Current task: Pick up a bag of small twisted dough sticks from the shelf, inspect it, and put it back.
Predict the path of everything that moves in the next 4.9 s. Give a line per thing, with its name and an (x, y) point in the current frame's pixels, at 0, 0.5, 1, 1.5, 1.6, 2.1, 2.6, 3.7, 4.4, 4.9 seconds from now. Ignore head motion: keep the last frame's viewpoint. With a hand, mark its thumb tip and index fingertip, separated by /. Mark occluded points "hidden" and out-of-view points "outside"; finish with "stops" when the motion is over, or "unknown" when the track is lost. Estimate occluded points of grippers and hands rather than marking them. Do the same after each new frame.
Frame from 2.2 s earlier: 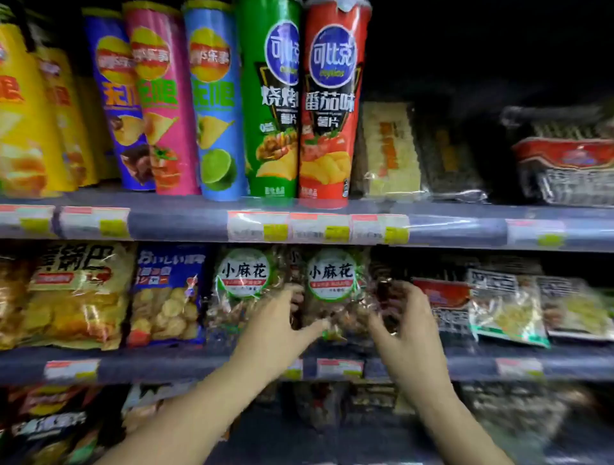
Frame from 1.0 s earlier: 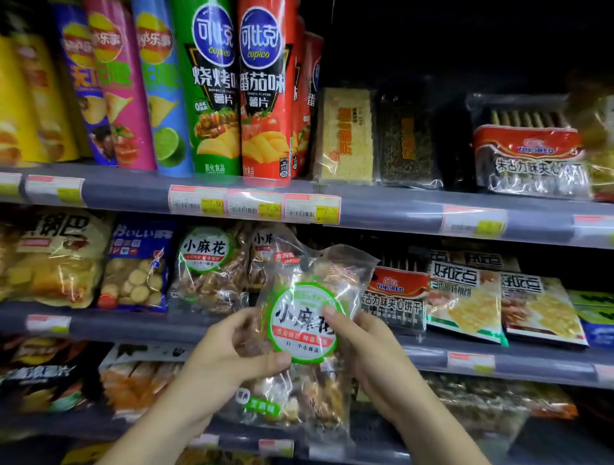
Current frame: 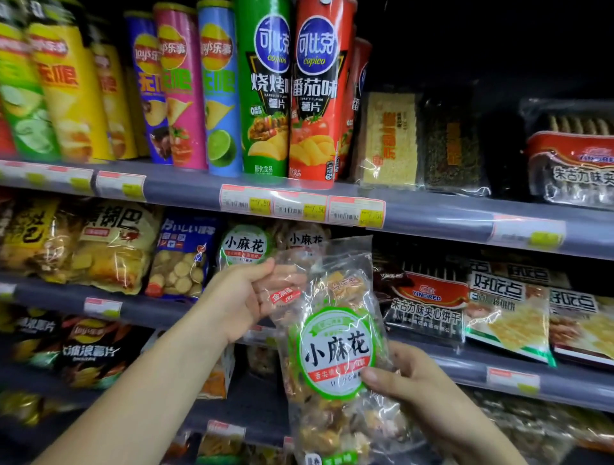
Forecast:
clear bag of twisted dough sticks with green label: (341, 362) (349, 295) (332, 274) (325, 276) stops
clear bag of twisted dough sticks with green label: (244, 255) (244, 255) (244, 255) (244, 255) (244, 255) (246, 266) (244, 263) (194, 336) (205, 332) (230, 257)
left hand: (276, 263)/(297, 273) (336, 328)/(330, 316) (313, 294)/(304, 284) (301, 299)/(302, 269) (282, 292)/(284, 267) (236, 269)/(226, 264) (229, 250)/(226, 245) (171, 259)/(193, 259) (151, 228)/(189, 255) (225, 265)/(215, 249)
right hand: (359, 379)/(344, 358) (363, 290)/(350, 292) (331, 271)/(363, 251) (343, 275)/(376, 253) (354, 278)/(379, 255) (247, 270)/(272, 263) (257, 241)/(272, 240) (217, 313)/(220, 303) (228, 308)/(228, 304) (243, 257)/(279, 235)

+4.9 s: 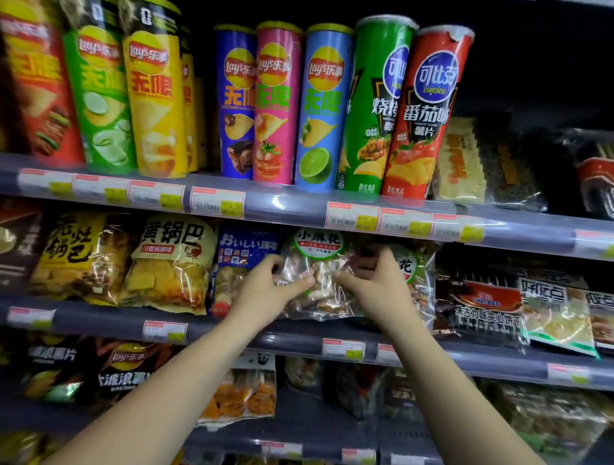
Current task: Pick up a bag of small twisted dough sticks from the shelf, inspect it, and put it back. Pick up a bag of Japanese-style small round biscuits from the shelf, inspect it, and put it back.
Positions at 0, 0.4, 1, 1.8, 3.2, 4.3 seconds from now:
clear bag of twisted dough sticks with green label: (319, 273) (321, 280) (328, 282) stops
blue bag of small round biscuits: (240, 268) (240, 268) (242, 264) (252, 286) (243, 299) (229, 262)
left hand: (316, 281)/(292, 265) (313, 295)/(289, 271) (244, 306)/(220, 258) (249, 296)/(253, 291) (179, 239)/(198, 246) (185, 279)/(188, 261)
right hand: (332, 273)/(359, 250) (340, 290)/(347, 271) (245, 284)/(268, 277) (265, 283)/(266, 291) (247, 307)/(261, 292) (241, 292)/(237, 281)

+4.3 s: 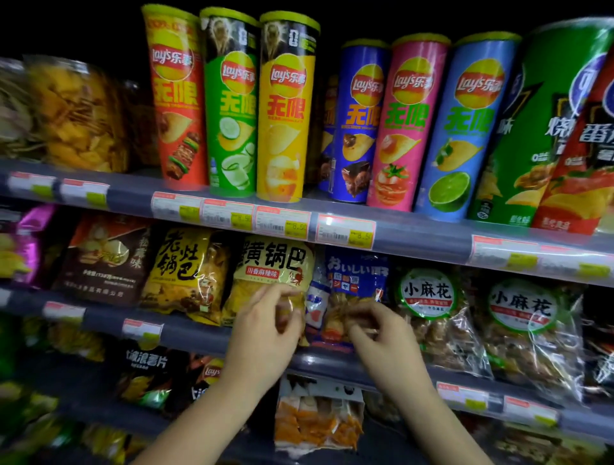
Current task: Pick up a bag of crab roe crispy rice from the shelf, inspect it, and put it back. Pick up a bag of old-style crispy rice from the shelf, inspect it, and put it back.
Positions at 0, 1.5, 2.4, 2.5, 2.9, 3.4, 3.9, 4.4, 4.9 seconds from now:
pale yellow bag of crab roe crispy rice: (271, 283) (250, 340) (239, 383) (243, 385) (267, 357) (273, 301) (277, 286) (272, 285) (272, 285)
left hand: (298, 309)/(300, 290) (185, 321)/(227, 296) (204, 278)/(215, 294) (192, 263)/(207, 288) (222, 297)/(247, 320) (250, 284)/(246, 276) (258, 302)/(246, 265) (204, 293)/(206, 267) (149, 292)/(146, 266)
right hand: (351, 325)/(346, 312) (249, 351)/(281, 330) (247, 368)/(267, 340) (253, 370)/(273, 344) (277, 332)/(294, 334) (285, 314)/(313, 299) (282, 298)/(317, 278) (294, 295)/(311, 285) (169, 279)/(217, 273)

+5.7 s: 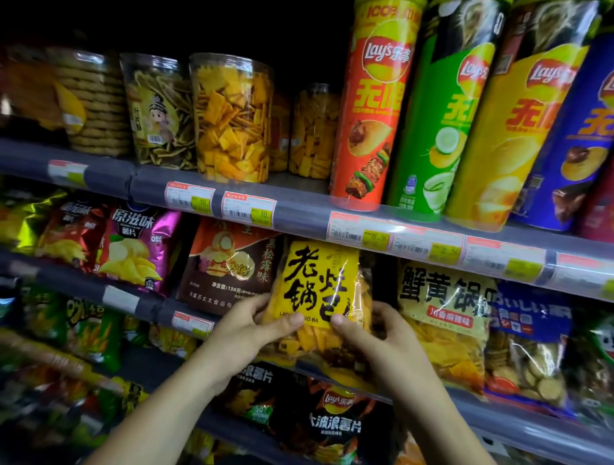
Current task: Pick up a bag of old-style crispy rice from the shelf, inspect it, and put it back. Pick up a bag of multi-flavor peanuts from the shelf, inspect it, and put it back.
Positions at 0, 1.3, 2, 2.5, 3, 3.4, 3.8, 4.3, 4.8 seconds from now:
yellow bag of old-style crispy rice: (319, 305) (256, 391) (278, 413) (298, 387) (309, 308) (328, 297) stops
left hand: (310, 316)/(304, 301) (221, 300)/(247, 300) (232, 277)/(255, 298) (232, 298)/(266, 312) (291, 311)/(279, 286) (315, 291)/(306, 276) (276, 296)/(280, 266) (196, 286)/(179, 255) (191, 274)/(185, 254)
right hand: (328, 319)/(347, 306) (266, 376)/(306, 351) (281, 408)/(316, 358) (314, 352)/(338, 346) (336, 356)/(356, 333) (342, 342)/(365, 303) (338, 346)/(358, 307) (227, 296)/(259, 263) (231, 269)/(255, 259)

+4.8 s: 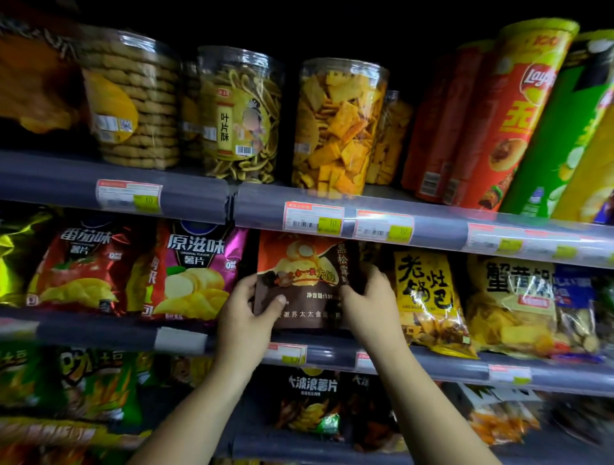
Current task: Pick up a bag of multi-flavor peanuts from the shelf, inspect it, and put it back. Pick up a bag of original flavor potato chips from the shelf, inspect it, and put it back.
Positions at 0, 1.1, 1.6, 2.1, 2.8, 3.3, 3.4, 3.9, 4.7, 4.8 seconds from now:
orange and brown bag of peanuts: (304, 280) (369, 413) (354, 422) (360, 418) (340, 335) (319, 285) (318, 287) (317, 287) (323, 287) (323, 287)
left hand: (284, 299)/(271, 278) (358, 425)/(332, 374) (344, 365)/(324, 335) (274, 312)/(298, 309) (315, 340)/(305, 325) (297, 295)/(272, 261) (293, 298)/(272, 267) (288, 321)/(274, 281) (180, 269)/(175, 257) (174, 268)/(172, 249)
right hand: (343, 288)/(349, 273) (390, 410)/(375, 386) (385, 389)/(372, 369) (409, 356)/(382, 367) (366, 352)/(363, 347) (358, 283)/(372, 250) (356, 286)/(369, 253) (369, 300)/(367, 271) (206, 263)/(229, 263) (208, 267)/(220, 270)

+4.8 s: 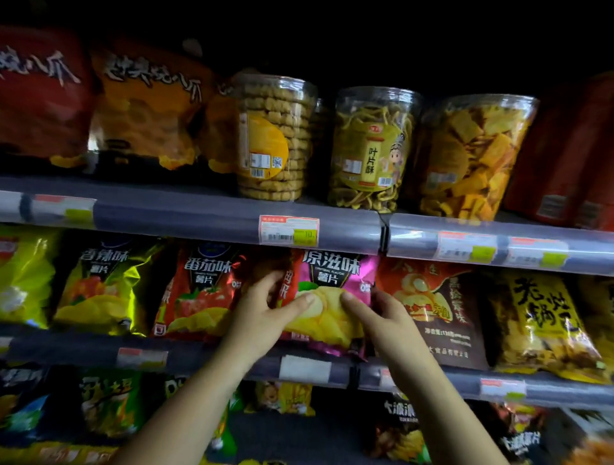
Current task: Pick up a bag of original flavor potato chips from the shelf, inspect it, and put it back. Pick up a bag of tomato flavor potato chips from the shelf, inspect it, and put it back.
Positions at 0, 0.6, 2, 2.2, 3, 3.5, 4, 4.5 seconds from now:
pink bag of original flavor potato chips: (326, 299) (339, 381) (325, 318) (326, 300) stops
red bag of tomato flavor potato chips: (200, 290) (200, 290) (200, 290) (200, 290) (200, 290) (207, 283) (205, 314) (220, 361)
left hand: (315, 297)/(301, 277) (320, 416)/(314, 380) (303, 326)/(293, 306) (292, 303)/(284, 287) (226, 310)/(228, 291) (181, 297)/(175, 283) (186, 331)/(179, 303) (133, 354)/(159, 348)
right hand: (343, 295)/(344, 297) (360, 409)/(340, 370) (342, 320)/(342, 314) (334, 301)/(353, 290) (340, 306)/(343, 295) (209, 295)/(230, 285) (208, 323)/(232, 308) (223, 369)/(231, 346)

